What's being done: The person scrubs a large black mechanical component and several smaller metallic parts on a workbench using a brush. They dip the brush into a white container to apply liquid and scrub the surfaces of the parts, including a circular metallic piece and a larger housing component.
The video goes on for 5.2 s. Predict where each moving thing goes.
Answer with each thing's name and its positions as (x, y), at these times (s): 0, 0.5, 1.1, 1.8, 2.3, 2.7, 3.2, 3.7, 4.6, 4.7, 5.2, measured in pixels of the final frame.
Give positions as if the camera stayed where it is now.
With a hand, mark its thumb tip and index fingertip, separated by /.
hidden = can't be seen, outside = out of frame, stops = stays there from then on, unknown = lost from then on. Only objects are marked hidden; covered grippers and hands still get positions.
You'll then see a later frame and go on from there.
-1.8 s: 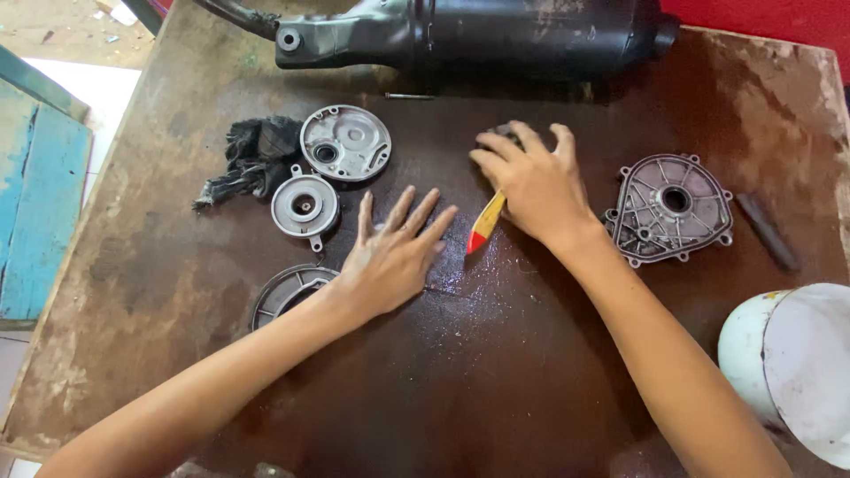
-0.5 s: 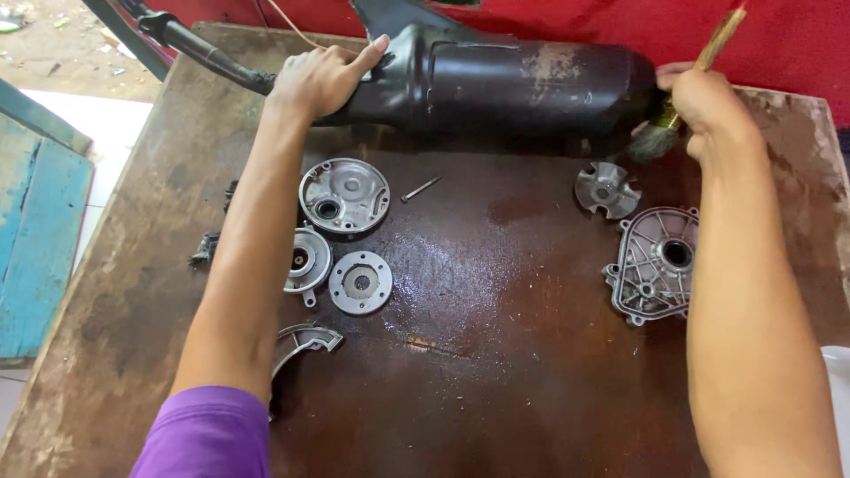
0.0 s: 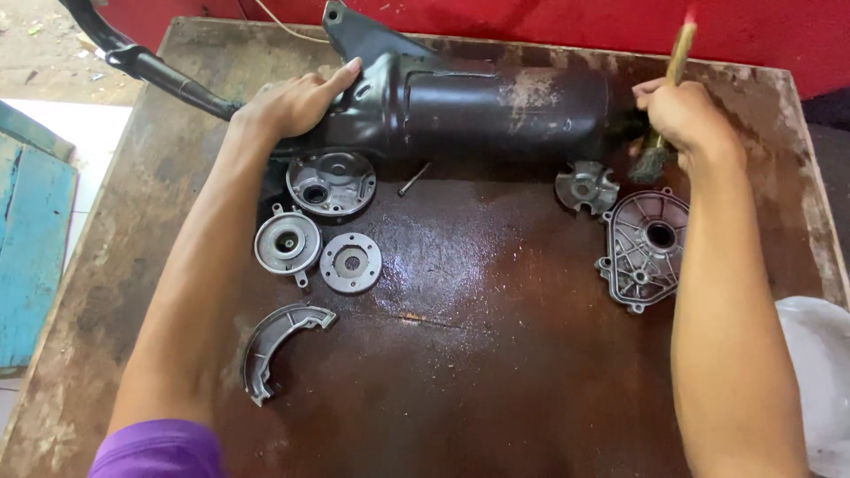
yellow paintbrush with red tip: (668, 96) (674, 142) (696, 190) outside outside (617, 252) (638, 210) (584, 258) (616, 239) (638, 234) (607, 208)
black exhaust muffler with pipe: (422, 110) (412, 159) (417, 193) (393, 207) (408, 206) (413, 202) (416, 208) (406, 205) stops
left hand: (350, 74)/(341, 78) (332, 113)/(313, 147) (333, 162)/(313, 191) (489, 179)/(494, 135) (467, 158)/(464, 141) stops
right hand: (643, 98)/(631, 96) (646, 151)/(632, 143) (665, 188)/(655, 176) (843, 314)/(836, 349) (837, 307)/(844, 305) (583, 183)/(603, 186) (556, 180)/(558, 188) (517, 221)/(524, 208) (522, 235)/(520, 224) (595, 176)/(594, 175) (515, 202)/(514, 193)

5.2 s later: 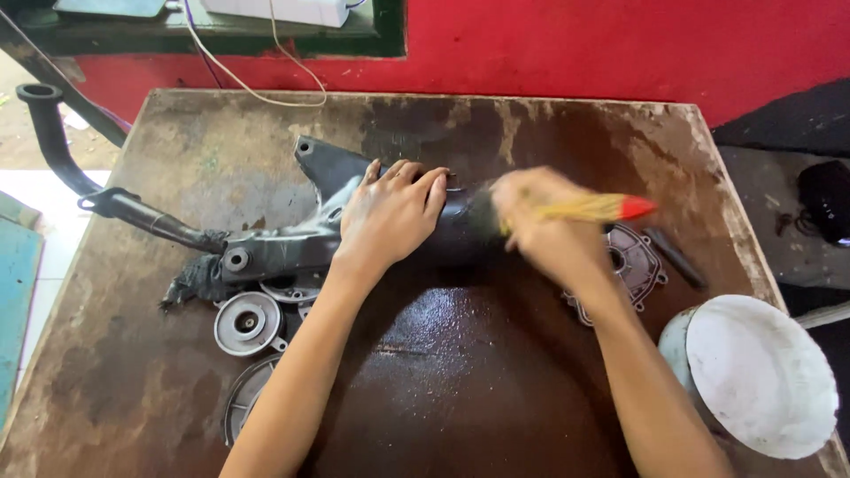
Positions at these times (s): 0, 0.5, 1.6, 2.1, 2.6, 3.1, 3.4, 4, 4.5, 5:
yellow paintbrush with red tip: (560, 211) (542, 255) (555, 244) (531, 244) (538, 269) (602, 248) (610, 247) (550, 280) (552, 224) (535, 235)
right hand: (485, 214)/(483, 207) (488, 225)/(485, 212) (527, 189)/(531, 179) (459, 246)/(456, 227) (478, 252)/(474, 226) (559, 194)/(561, 176) (560, 206)/(554, 189) (503, 240)/(504, 211) (528, 180)/(534, 162) (466, 228)/(462, 206)

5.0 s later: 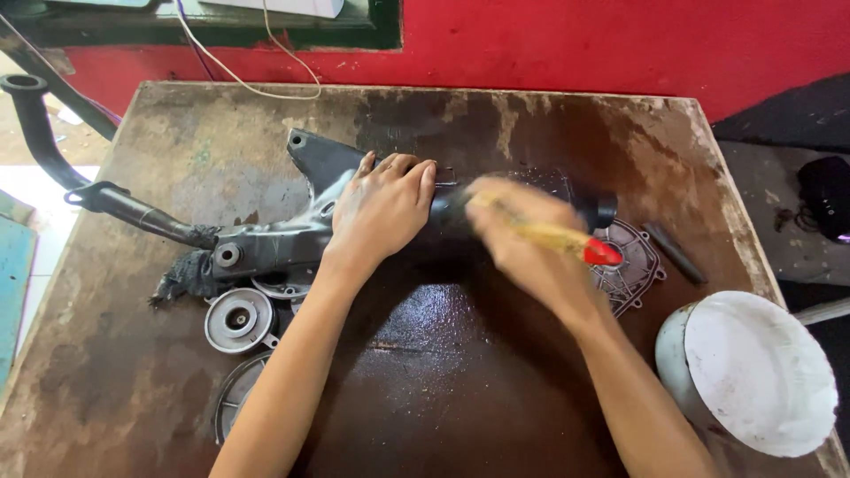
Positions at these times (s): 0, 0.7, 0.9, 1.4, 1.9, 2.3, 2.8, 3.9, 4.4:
yellow paintbrush with red tip: (534, 231) (490, 247) (479, 226) (459, 257) (542, 269) (566, 258) (504, 239) (557, 254) (561, 251)
left hand: (429, 173)/(426, 166) (384, 167)/(388, 153) (383, 171)/(390, 157) (382, 173)/(389, 157) (388, 171)/(389, 158) (387, 169)/(390, 156) (388, 173)/(387, 159) (390, 166)/(390, 157) (392, 167)/(390, 157)
right hand: (464, 223)/(461, 202) (465, 197)/(467, 178) (416, 220)/(412, 207) (409, 240)/(405, 220) (522, 204)/(524, 184) (505, 236)/(502, 219) (464, 199)/(462, 180) (517, 198)/(514, 184) (545, 191)/(550, 172)

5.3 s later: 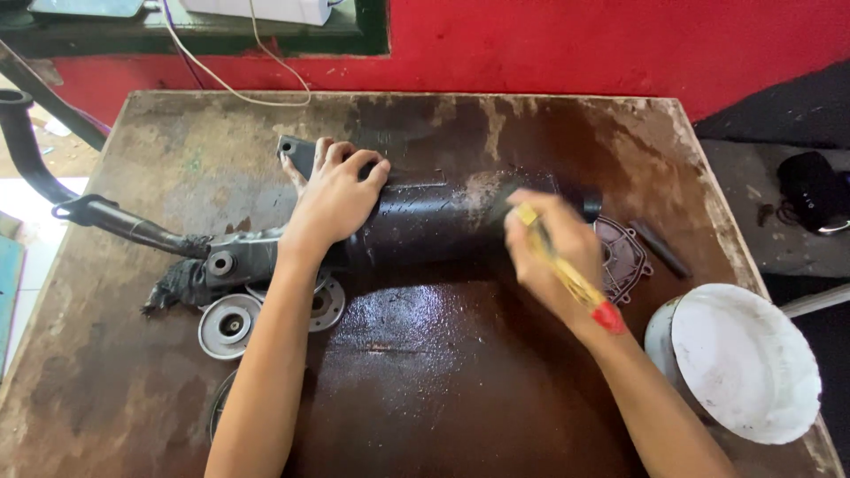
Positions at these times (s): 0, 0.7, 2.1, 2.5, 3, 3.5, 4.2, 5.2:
yellow paintbrush with red tip: (555, 262) (571, 247) (501, 243) (500, 213) (468, 231) (499, 233) (766, 326) (493, 219)
black exhaust muffler with pipe: (379, 226) (378, 225) (380, 226) (379, 226) (379, 225) (377, 232) (350, 206) (382, 220)
right hand: (530, 198)/(542, 180) (500, 231)/(497, 210) (461, 202)/(461, 183) (434, 225)/(442, 199) (422, 210)/(430, 188) (469, 184)/(477, 177) (721, 313)/(730, 320) (460, 181)/(472, 172)

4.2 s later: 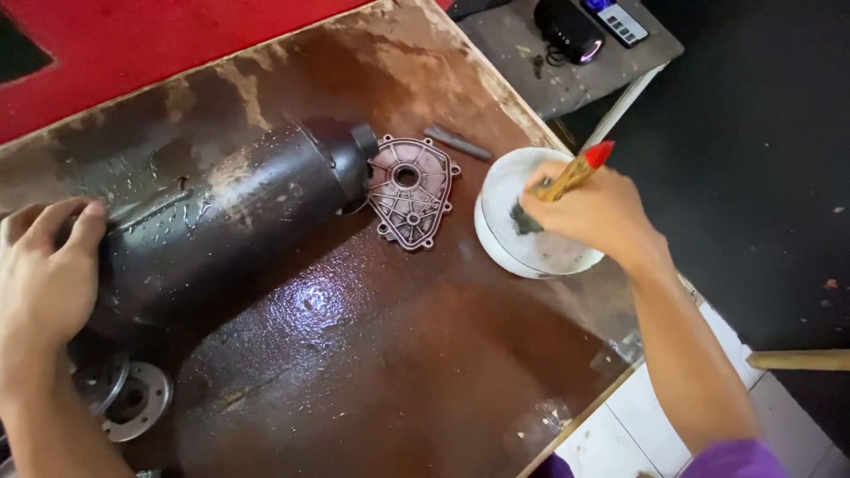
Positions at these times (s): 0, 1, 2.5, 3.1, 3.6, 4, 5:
yellow paintbrush with red tip: (560, 186) (260, 223) (311, 243) (329, 258) (357, 207) (288, 226) (349, 220)
black exhaust muffler with pipe: (106, 283) (114, 297) (118, 296) (116, 297) (114, 295) (116, 296) (65, 298)
left hand: (97, 206)/(94, 199) (118, 219)/(116, 206) (112, 215)/(110, 207) (111, 215)/(109, 206) (108, 214)/(111, 206) (114, 215)/(112, 208) (212, 293)/(96, 218)
right hand: (526, 193)/(537, 194) (193, 201)/(204, 184) (242, 204)/(243, 189) (260, 213)/(251, 190) (300, 179)/(306, 170) (219, 216)/(222, 204) (278, 208)/(275, 192)

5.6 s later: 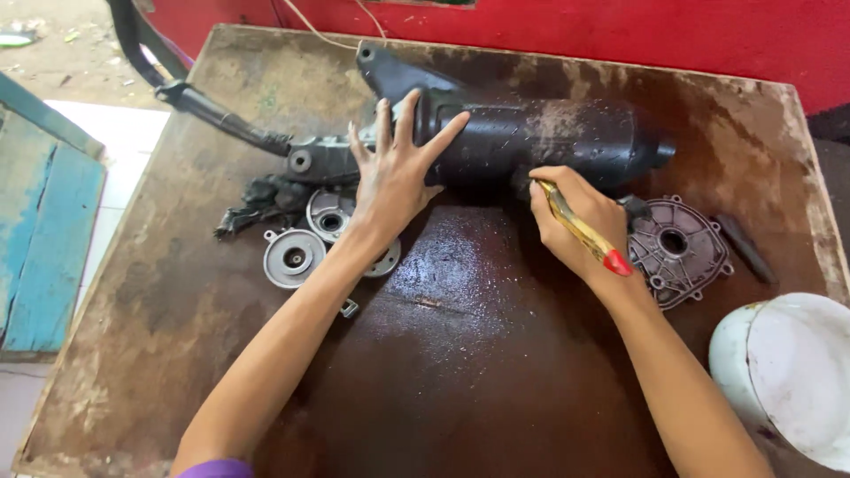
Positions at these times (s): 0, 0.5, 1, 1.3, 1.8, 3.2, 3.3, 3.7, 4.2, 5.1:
yellow paintbrush with red tip: (574, 223) (584, 146) (452, 202) (429, 201) (761, 291) (576, 244) (608, 225) (578, 248) (598, 238) (593, 248)
black exhaust muffler with pipe: (445, 143) (449, 129) (459, 116) stops
round silver housing cover with offset hole: (332, 214) (332, 214) (365, 207) (355, 200) (500, 205) (520, 202) (523, 202) (516, 207) (513, 200) (508, 197)
left hand: (436, 192)/(462, 116) (461, 177)/(465, 108) (389, 225)/(335, 171) (379, 224)/(321, 153) (471, 206)/(468, 190) (479, 185)/(498, 165) (482, 185)/(502, 163) (477, 189)/(497, 170) (469, 186)/(489, 166) (471, 188)/(487, 170)
right hand: (536, 187)/(538, 173) (545, 110)/(548, 95) (422, 174)/(422, 170) (393, 195)/(395, 188) (637, 242)/(653, 233) (540, 210)/(542, 213) (553, 201)/(554, 207) (542, 210)/(540, 218) (554, 210)/(552, 214) (552, 213)/(558, 211)

